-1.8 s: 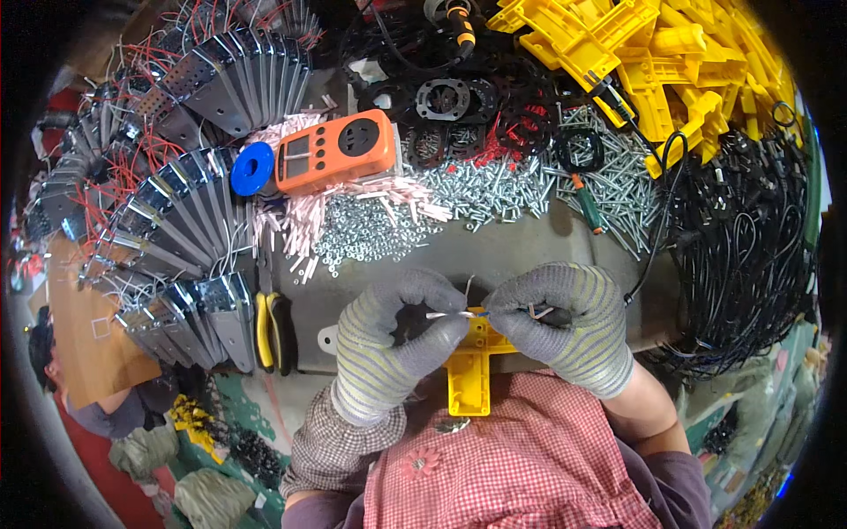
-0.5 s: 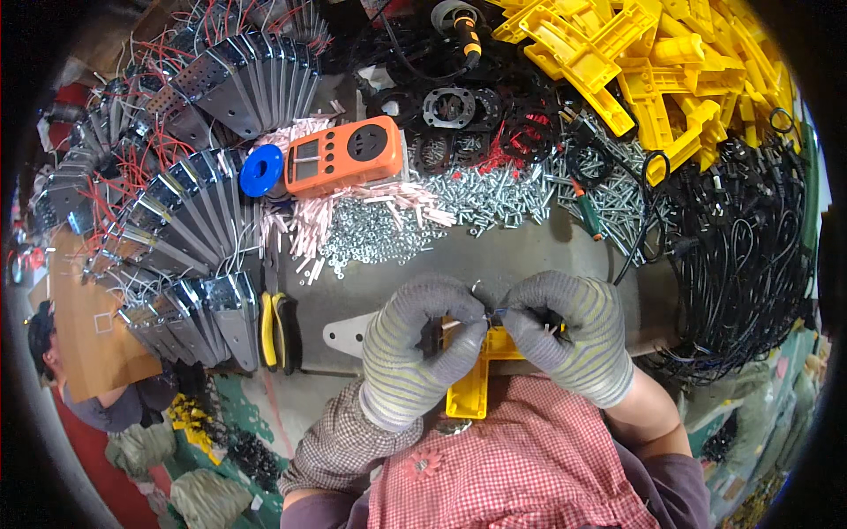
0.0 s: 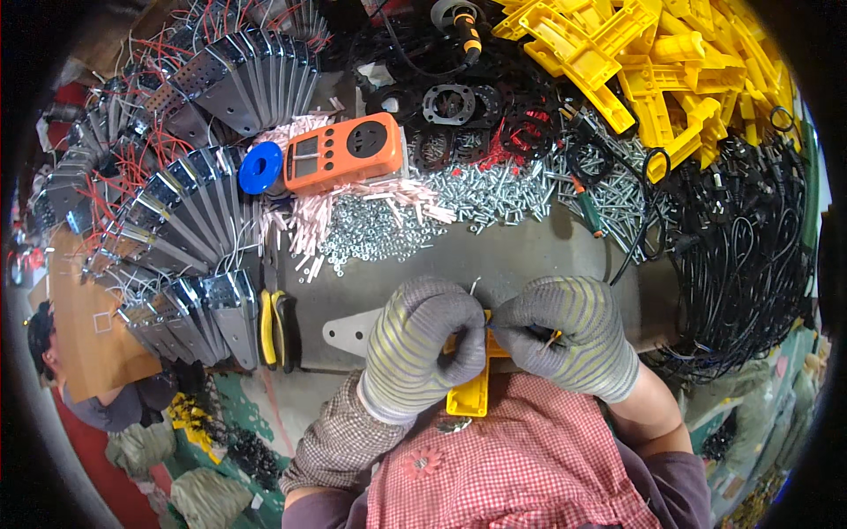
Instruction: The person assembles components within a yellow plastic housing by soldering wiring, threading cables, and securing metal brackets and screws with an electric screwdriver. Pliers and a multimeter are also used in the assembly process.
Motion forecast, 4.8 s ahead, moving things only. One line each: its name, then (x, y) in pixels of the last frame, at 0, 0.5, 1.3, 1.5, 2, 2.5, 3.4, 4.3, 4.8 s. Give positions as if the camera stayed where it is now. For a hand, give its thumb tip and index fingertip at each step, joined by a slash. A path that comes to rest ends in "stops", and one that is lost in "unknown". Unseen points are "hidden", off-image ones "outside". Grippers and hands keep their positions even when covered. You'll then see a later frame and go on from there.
black power cord: (622, 268) (624, 268) (646, 260) (648, 263) (645, 270) (643, 264) (635, 263) stops
pale pink insulating sleeve: hidden hidden hidden hidden hidden hidden (465, 293) (476, 299) (513, 304)
pale pink insulating sleeve: hidden hidden hidden hidden hidden hidden (466, 291) (516, 301) (520, 243)
left hand: (473, 326)/(475, 315) (479, 345)/(482, 320) (446, 220)/(443, 212) (448, 235)/(452, 228) (434, 234)/(434, 225) (443, 222)/(452, 205) (482, 316)/(483, 292) (504, 317)/(497, 300) (495, 307)/(484, 213)
right hand: (503, 342)/(500, 318) (524, 323)/(509, 295) (548, 295)/(539, 277) (540, 302)/(534, 289) (529, 305)/(525, 291) (526, 311)/(523, 293) (518, 319)/(519, 299) (536, 319)/(526, 266) (542, 308)/(528, 301)

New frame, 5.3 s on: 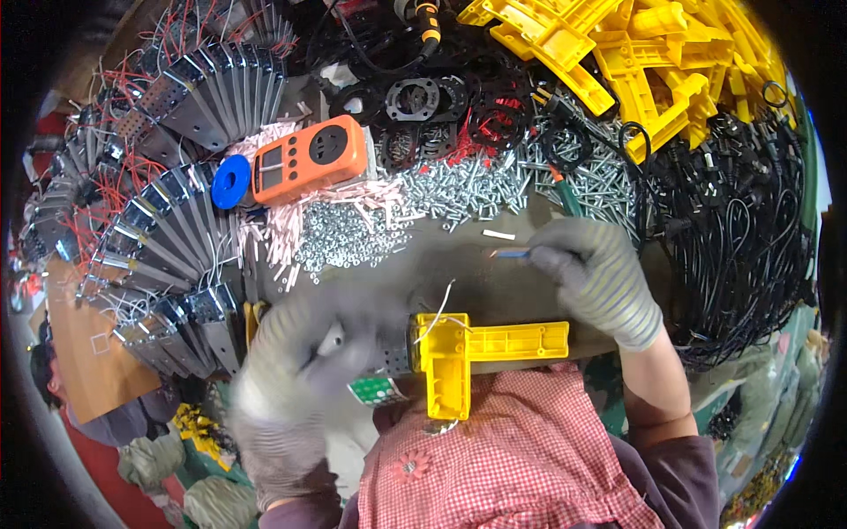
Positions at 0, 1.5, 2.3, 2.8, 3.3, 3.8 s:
black power cord: (639, 231) (638, 245) (611, 246) (596, 256) (585, 255) (575, 271)
short red wire: hidden (464, 242) (394, 288) (441, 344) (448, 342) (416, 332)
left hand: (382, 350)/(387, 310) (436, 270)/(426, 253) (389, 303)/(382, 298) (443, 346)/(428, 337) (455, 336)/(440, 318) (449, 339)/(435, 324)
right hand: (537, 254)/(535, 254) (488, 234)/(478, 219) (466, 282)/(444, 253) (472, 335)/(482, 310) (474, 323)/(470, 313) (499, 331)/(491, 315)

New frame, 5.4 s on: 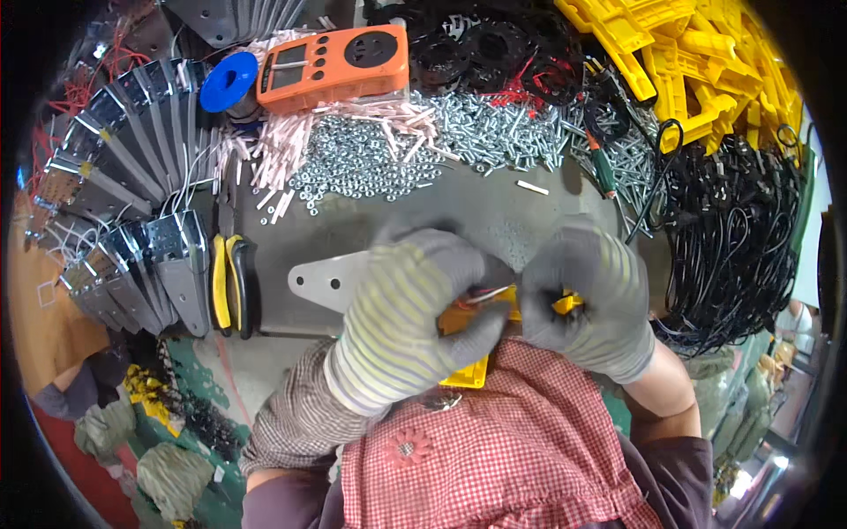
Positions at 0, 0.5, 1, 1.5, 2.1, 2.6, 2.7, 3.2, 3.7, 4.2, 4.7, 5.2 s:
black power cord: (633, 231) (636, 230) (638, 223) (638, 231) (636, 239) (636, 244) (635, 244) (633, 230) (636, 239) (632, 251) (620, 252) (620, 252)
black and orange soldering iron: outside outside outside outside outside outside outside outside outside outside outside (674, 42)
short red wire: (463, 302) (468, 298) (458, 275) (507, 264) (505, 262) (503, 261) (503, 261) hidden hidden hidden (472, 291) (472, 291)
pale pink insulating sleeve: (487, 295) hidden hidden hidden hidden hidden hidden hidden hidden hidden (476, 281) (476, 281)
left hand: (496, 312)/(491, 289) (487, 300)/(482, 278) (468, 286)/(460, 260) (493, 283)/(490, 252) (492, 286)/(491, 260) (500, 273)/(491, 260) (500, 273)/(491, 261) (496, 287)/(490, 272) (490, 291)/(482, 279) (500, 293)/(493, 274) (375, 231)/(355, 194) (353, 171)/(351, 147)
right hand: (524, 317)/(526, 304) (517, 318)/(522, 284) (503, 285)/(524, 257) (519, 272)/(519, 251) (519, 269)/(515, 261) (541, 285)/(544, 268) (534, 282)/(539, 268) (526, 279)/(541, 264) (520, 295)/(528, 291) (520, 305)/(524, 281) outside (718, 52)/(721, 32)

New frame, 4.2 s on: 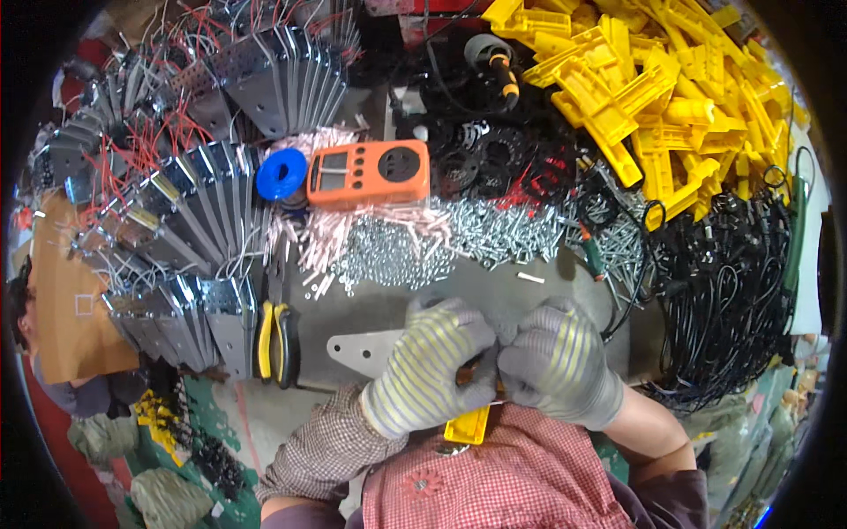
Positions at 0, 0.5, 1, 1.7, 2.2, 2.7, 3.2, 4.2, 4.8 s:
black and orange soldering iron: (503, 73) (517, 75) (644, 130) (596, 230) (568, 249) (571, 249) (609, 243) (580, 280) (597, 266)
thin piece of solder wire: hidden hidden hidden (475, 327) (481, 337) (481, 337) (484, 349) (492, 374) hidden
left hand: (494, 366)/(489, 352) (399, 317)/(384, 289) (381, 265)/(380, 247) (447, 331)/(449, 317) (447, 328)/(453, 316) (442, 332)/(448, 318) (438, 347)/(440, 334) (462, 373)/(464, 351) (445, 349)/(443, 328)
right hand: (510, 375)/(513, 357) (514, 81)/(494, 55) (684, 128)/(687, 105) (625, 175)/(601, 178) (589, 190)/(565, 195) (595, 189)/(571, 196) (641, 189)/(616, 184) (614, 214)/(584, 214) (636, 207)/(608, 209)

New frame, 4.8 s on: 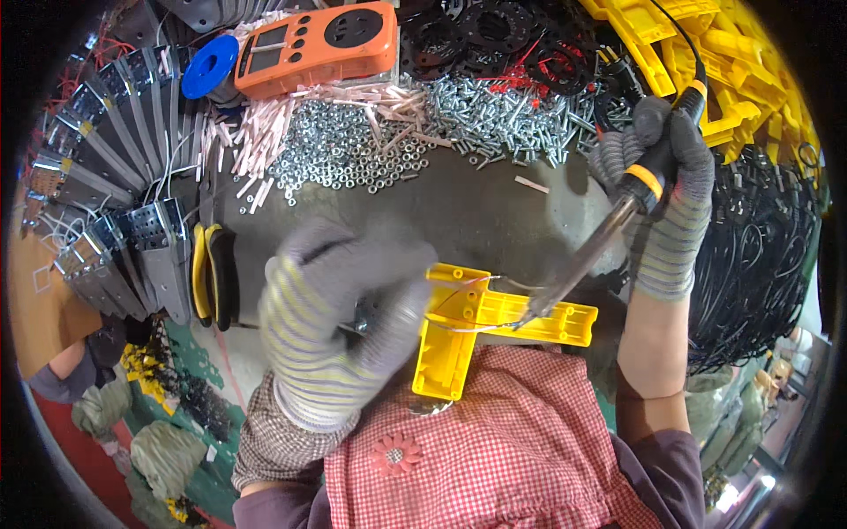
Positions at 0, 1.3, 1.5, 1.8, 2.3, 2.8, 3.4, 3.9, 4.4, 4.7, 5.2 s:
black power cord: (617, 268) (617, 268) (662, 248) (658, 245) (667, 275) (677, 260) (683, 274) (674, 274) (677, 282) (680, 289) (671, 302)
black and orange soldering iron: (639, 185) outside stops
green and orange screwdriver: (613, 171) (613, 171) (613, 171) (613, 171) (613, 171) (613, 171) (613, 171) (613, 171) (613, 171) (613, 171) (651, 207)
pale pink insulating sleeve: (457, 328) (457, 328) (457, 328) (457, 328) (457, 328) hidden hidden (507, 314) (515, 378) stops
pale pink insulating sleeve: hidden (488, 312) (489, 302) (490, 299) (492, 304) (509, 306) (507, 301) (502, 298) (521, 335) (521, 335) (509, 331)
left hand: (410, 284)/(407, 253) (476, 320)/(487, 297) (472, 312)/(479, 291) (469, 309)/(475, 290) (471, 313)/(482, 280) (490, 341)/(492, 320) (487, 336)/(484, 320) (482, 336)/(478, 323) (453, 323)/(506, 255) (454, 331)/(518, 259) (462, 324)/(512, 256)
right hand: (686, 123)/(648, 117) (568, 316)/(571, 295) (564, 339)/(573, 310) (576, 333)/(578, 312) (522, 301)/(527, 281) (580, 311)/(589, 279) (561, 314)/(577, 293) (530, 315)/(534, 293) (530, 334)/(527, 307) (529, 380)/(535, 327) (646, 227)/(659, 199)

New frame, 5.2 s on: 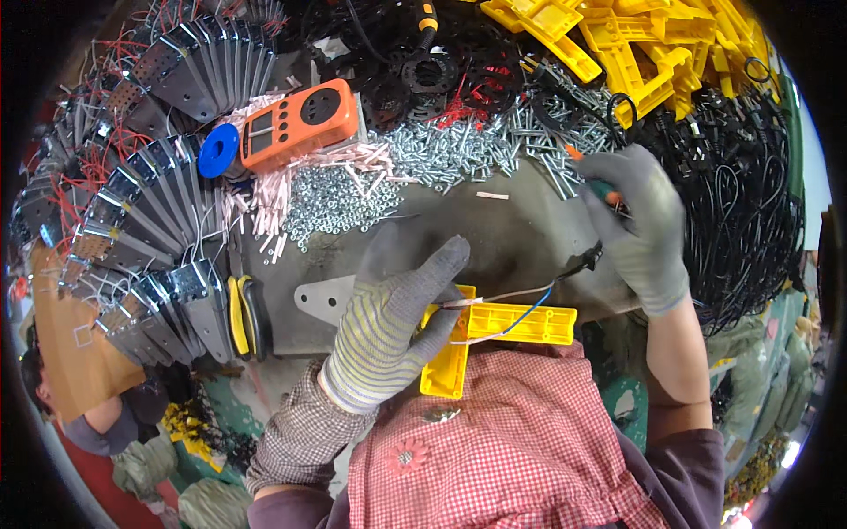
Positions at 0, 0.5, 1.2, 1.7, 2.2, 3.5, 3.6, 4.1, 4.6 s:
yellow plastic housing with metal bracket: (453, 327) (456, 333) (404, 403) (404, 403) (404, 403) (451, 291) (450, 289) (446, 300) (422, 290)
black power cord: (590, 251) (590, 251) (590, 251) (590, 251) (590, 251) (619, 187) (617, 184) (600, 213) (574, 217)
green and orange screwdriver: (593, 179) (558, 359) hidden hidden hidden (539, 150) stops
left hand: (450, 318)/(467, 250) (448, 312)/(470, 254) (475, 271)/(480, 146) (629, 429)/(622, 323) (387, 360)/(389, 285) (442, 308)/(444, 289) (442, 308)/(445, 289) (440, 302)/(437, 279) (451, 382)/(449, 348)
right hand: (597, 198)/(593, 169) (542, 383)/(527, 349) (534, 281)/(531, 267) (539, 256)/(549, 251) (595, 188)/(587, 174) (563, 261)/(562, 241) (564, 258)/(560, 241) (518, 305)/(503, 286) (479, 308)/(461, 292)

